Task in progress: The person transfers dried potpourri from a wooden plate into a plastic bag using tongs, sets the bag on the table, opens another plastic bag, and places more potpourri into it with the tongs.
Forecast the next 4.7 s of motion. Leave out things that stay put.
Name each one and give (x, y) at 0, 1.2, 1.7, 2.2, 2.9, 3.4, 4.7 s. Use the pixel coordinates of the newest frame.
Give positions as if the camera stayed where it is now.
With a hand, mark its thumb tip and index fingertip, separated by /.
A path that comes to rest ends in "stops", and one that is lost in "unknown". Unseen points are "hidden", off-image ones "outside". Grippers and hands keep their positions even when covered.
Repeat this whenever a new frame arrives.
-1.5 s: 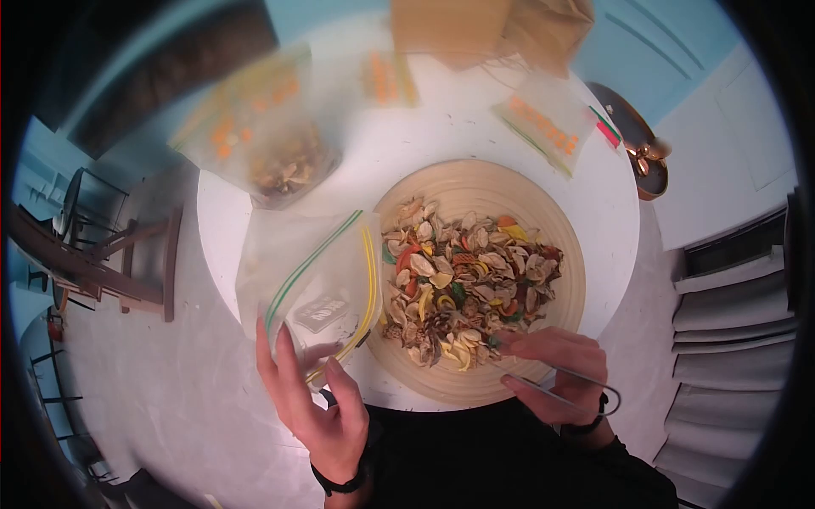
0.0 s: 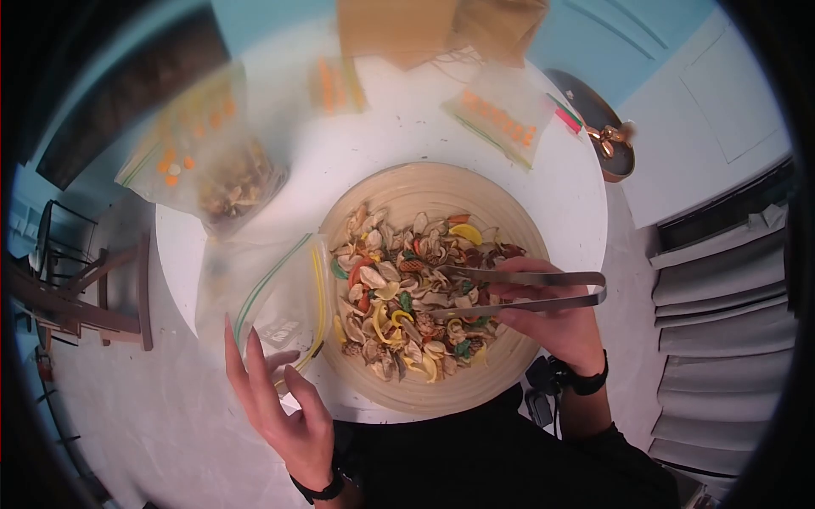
metal tongs: (522, 291) (462, 287) (592, 270) (552, 289) (575, 301) (562, 320) (540, 316)
clear zip bag with green and yellow seal: (265, 305) (262, 319) (276, 313) (285, 319) (275, 320) (289, 316) (289, 327)
left hand: (280, 374)/(243, 325) (286, 394)/(241, 345) (278, 392)/(230, 343) (286, 391)/(233, 345) (278, 393)/(223, 348) (289, 394)/(240, 347) (301, 398)/(259, 353)
right hand: (498, 313)/(499, 274) (418, 325)/(403, 271) (588, 277)/(586, 252) (538, 298)/(541, 272) (561, 315)/(570, 281) (541, 335)/(551, 302) (514, 333)/(522, 296)

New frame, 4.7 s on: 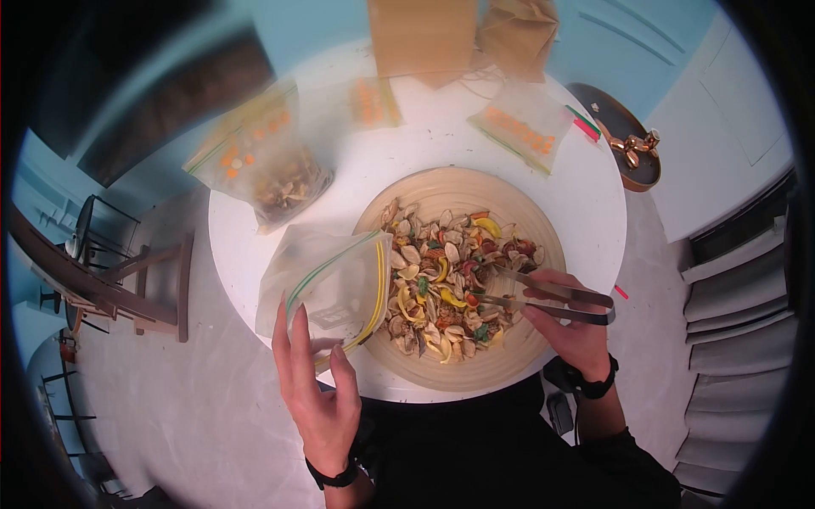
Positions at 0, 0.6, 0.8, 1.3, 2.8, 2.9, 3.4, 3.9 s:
metal tongs: (548, 296) (555, 298) (560, 283) (542, 268) (585, 330) (589, 316) (574, 276) (593, 300)
clear zip bag with green and yellow seal: (325, 288) (327, 291) (326, 292) (325, 291) (324, 273) (332, 273) (342, 277) (326, 285)
left hand: (327, 354)/(297, 304) (333, 356)/(303, 305) (334, 353)/(306, 302) (336, 356)/(308, 304) (312, 330)/(279, 276) (318, 331)/(289, 276) (348, 337)/(326, 278) (328, 344)/(298, 287)
right hand: (524, 312)/(530, 277) (533, 308)/(539, 281) (535, 293)/(541, 261) (522, 283)/(518, 256) (571, 342)/(569, 313) (561, 328)/(559, 297) (543, 291)/(544, 252) (562, 318)/(563, 281)

